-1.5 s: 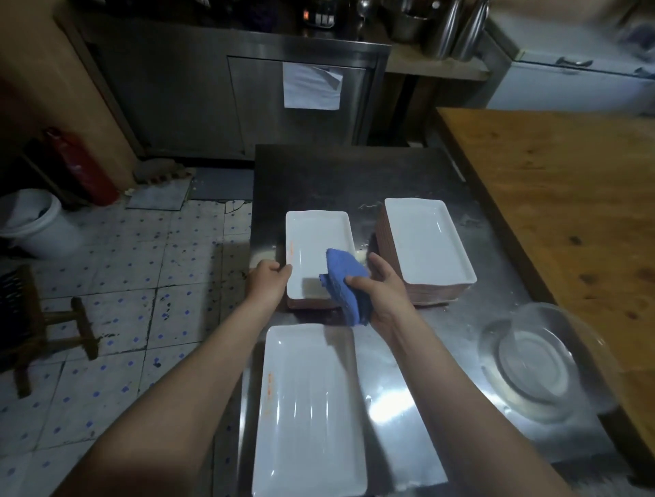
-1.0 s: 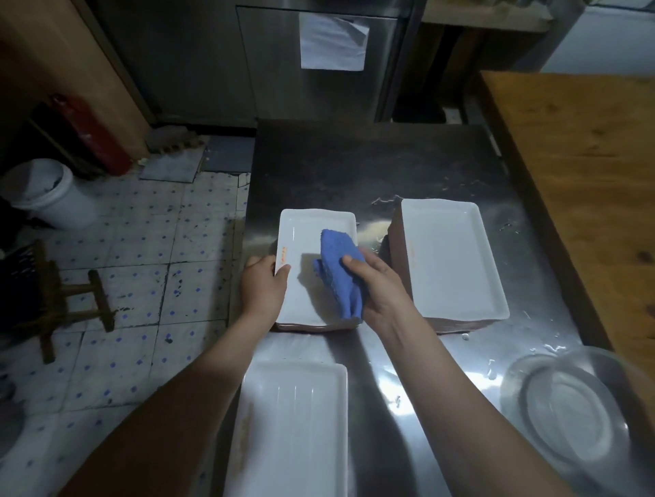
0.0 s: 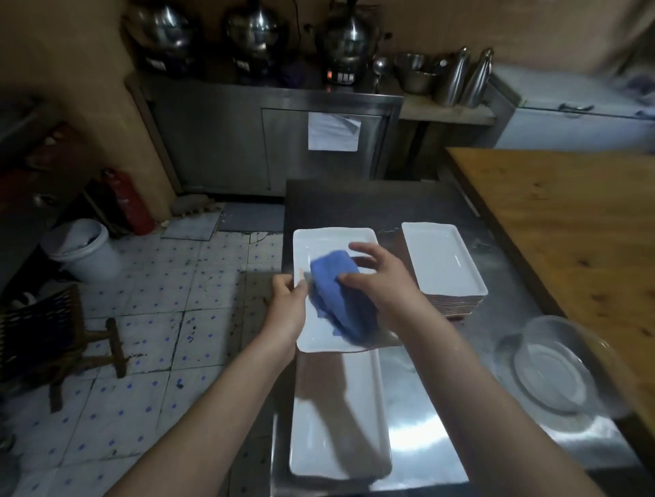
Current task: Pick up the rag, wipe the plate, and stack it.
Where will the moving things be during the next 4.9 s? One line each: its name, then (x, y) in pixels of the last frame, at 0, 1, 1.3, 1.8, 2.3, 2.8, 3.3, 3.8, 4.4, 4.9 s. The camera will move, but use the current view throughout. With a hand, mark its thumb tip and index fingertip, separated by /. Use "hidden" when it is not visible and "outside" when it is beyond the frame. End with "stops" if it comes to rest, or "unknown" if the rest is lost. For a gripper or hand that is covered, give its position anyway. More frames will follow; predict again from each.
blue rag: (341, 292) (397, 326) (411, 289) (460, 312) (459, 263) (438, 299) (457, 377) (428, 311) (408, 313) (422, 305)
white rectangular plate: (338, 290) (427, 352) (471, 354) (485, 352) (499, 355) (470, 311) (457, 300) (454, 346) (447, 346) (440, 344)
left hand: (303, 276)/(301, 276) (367, 318)/(394, 327) (403, 313)/(437, 327) (421, 313)/(453, 320) (427, 320)/(456, 313) (401, 301)/(396, 279) (382, 289)/(384, 271) (397, 311)/(405, 313) (384, 307)/(401, 315) (379, 302)/(385, 298)
right hand: (337, 271)/(342, 243) (402, 348)/(408, 296) (408, 311)/(403, 265) (459, 327)/(470, 284) (446, 280)/(454, 242) (432, 343)/(404, 285) (473, 392)/(435, 346) (420, 333)/(408, 296) (404, 338)/(392, 304) (424, 318)/(413, 293)

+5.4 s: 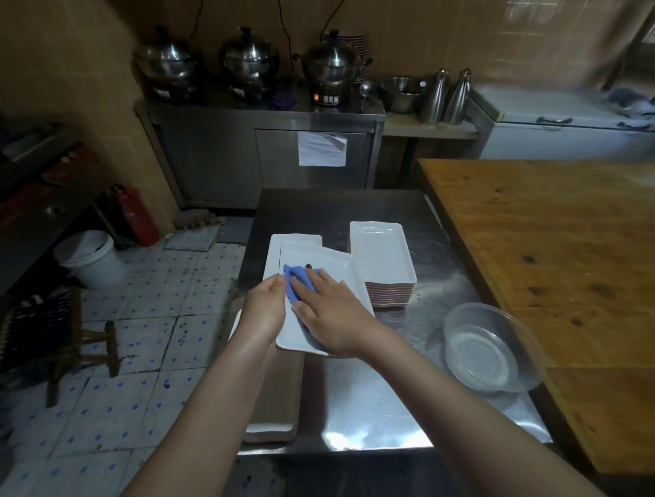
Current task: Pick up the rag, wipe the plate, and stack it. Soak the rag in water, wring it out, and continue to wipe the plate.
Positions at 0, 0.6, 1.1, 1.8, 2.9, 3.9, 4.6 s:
blue rag: (297, 282) (342, 272) (340, 306) (309, 320) (407, 320) (505, 309) (509, 308)
white rectangular plate: (323, 299) (323, 310) (268, 347) (258, 365) (268, 348) stops
left hand: (278, 276)/(297, 279) (278, 282)/(294, 281) (235, 326)/(241, 327) (219, 355)/(226, 361) (419, 286)/(418, 286) (513, 284)/(498, 296) (526, 275)/(510, 291)
right hand: (296, 298)/(291, 272) (353, 279)/(355, 255) (327, 292)/(343, 275) (323, 305)/(308, 295) (409, 310)/(420, 291) (485, 325)/(501, 329) (500, 304)/(507, 317)

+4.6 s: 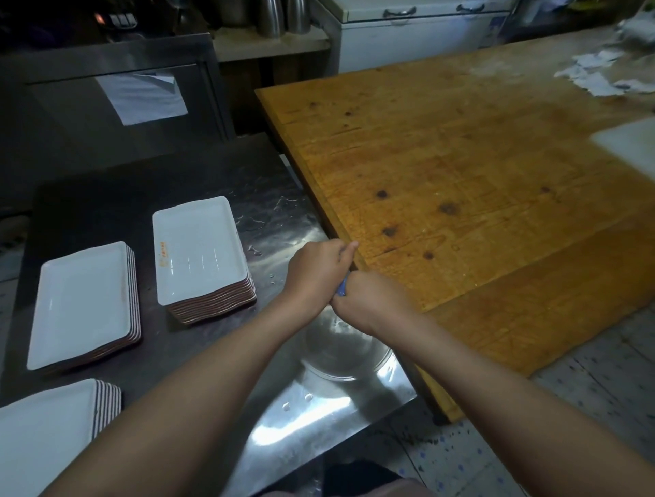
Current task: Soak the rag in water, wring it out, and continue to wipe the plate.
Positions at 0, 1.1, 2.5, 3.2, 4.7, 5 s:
blue rag: (342, 287) (352, 272) (345, 296) (342, 293) (76, 316) (70, 309)
left hand: (354, 239)/(336, 269) (367, 228)/(343, 250) (352, 248)/(335, 277) (349, 247)/(341, 271) outside (51, 310)/(36, 313)
right hand: (333, 285)/(343, 297) (323, 297)/(329, 300) (331, 291)/(352, 315) (350, 266)/(342, 312) (61, 302)/(73, 297) (59, 296)/(65, 295)

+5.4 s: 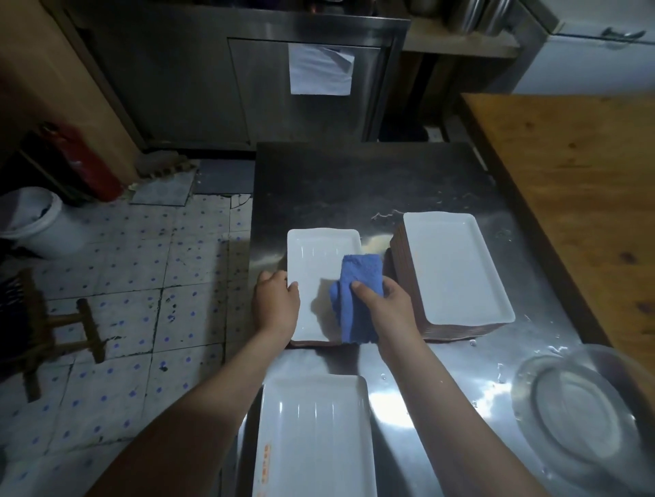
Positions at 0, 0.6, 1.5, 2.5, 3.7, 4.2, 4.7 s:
blue rag: (357, 296) (379, 293) outside outside (361, 454) (383, 411) (401, 395)
white rectangular plate: (323, 284) (323, 272) outside outside outside outside outside
left hand: (289, 282)/(286, 287) (289, 263)/(284, 262) outside outside outside outside outside/(328, 463)
right hand: (352, 281)/(357, 282) (378, 273)/(381, 269) outside/(448, 418) outside/(384, 493) (357, 496)/(376, 399) (385, 450)/(401, 368) (378, 433)/(407, 359)

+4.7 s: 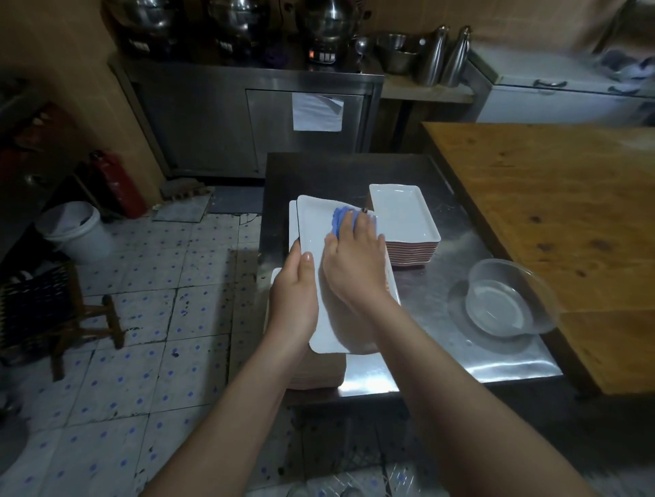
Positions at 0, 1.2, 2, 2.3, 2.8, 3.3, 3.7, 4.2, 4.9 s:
blue rag: (346, 221) (344, 272) (355, 268) (369, 273) (353, 280) (352, 256) (339, 230) (336, 226) (312, 203)
white rectangular plate: (344, 275) (329, 268) (322, 299) (310, 326) (314, 325) (308, 362) stops
white rectangular plate: (293, 222) (293, 222) (293, 222) (293, 222) (293, 222) (293, 222) (293, 222) (316, 206) (302, 200)
left hand: (306, 252)/(307, 232) (285, 241)/(302, 236) (279, 266)/(290, 256) (272, 297)/(279, 290) (270, 303)/(274, 305) (275, 255)/(258, 251) (302, 233)/(289, 241) (284, 223)/(280, 227) (270, 219)/(266, 220)
right hand: (334, 234)/(350, 208) (347, 276)/(350, 242) (360, 258)/(373, 232) (368, 268)/(389, 241) (351, 267)/(368, 251) (354, 247)/(367, 231) (341, 220)/(349, 211) (339, 217)/(344, 208) (322, 184)/(324, 169)

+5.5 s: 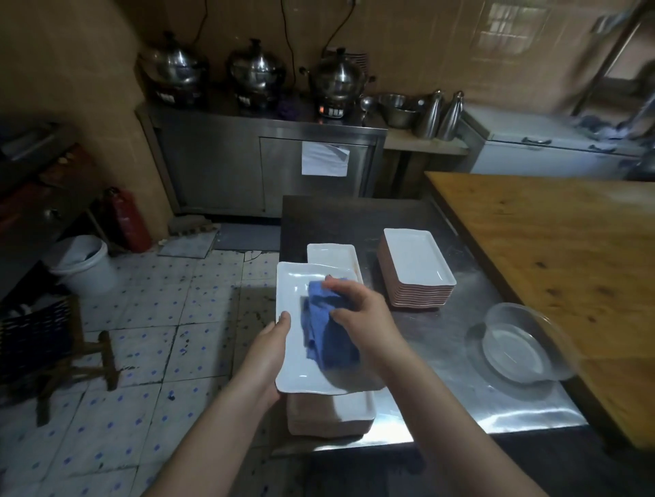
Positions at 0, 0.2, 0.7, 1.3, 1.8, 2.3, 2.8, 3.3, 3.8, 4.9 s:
blue rag: (327, 324) (331, 329) (327, 337) (316, 315) (306, 319) (347, 298) (307, 344) (314, 329) (330, 314) (342, 315)
white rectangular plate: (324, 328) (326, 331) (350, 334) (349, 329) (341, 327) (336, 334) (338, 315) (350, 335) (344, 319) (337, 315)
left hand: (287, 309)/(302, 316) (290, 311)/(304, 317) (305, 311)/(326, 322) (303, 304)/(321, 310) (290, 303)/(316, 313) (291, 313)/(312, 328) (292, 294)/(319, 313) (307, 304)/(328, 322) (300, 293)/(316, 305) (292, 289)/(315, 303)
right hand: (334, 308)/(318, 287) (340, 320)/(321, 297) (326, 334)/(328, 335) (316, 301)/(317, 306) (297, 335)/(303, 311) (355, 296)/(358, 292) (303, 349)/(300, 336) (312, 320)/(315, 307) (332, 307)/(337, 305) (343, 319)/(351, 311)

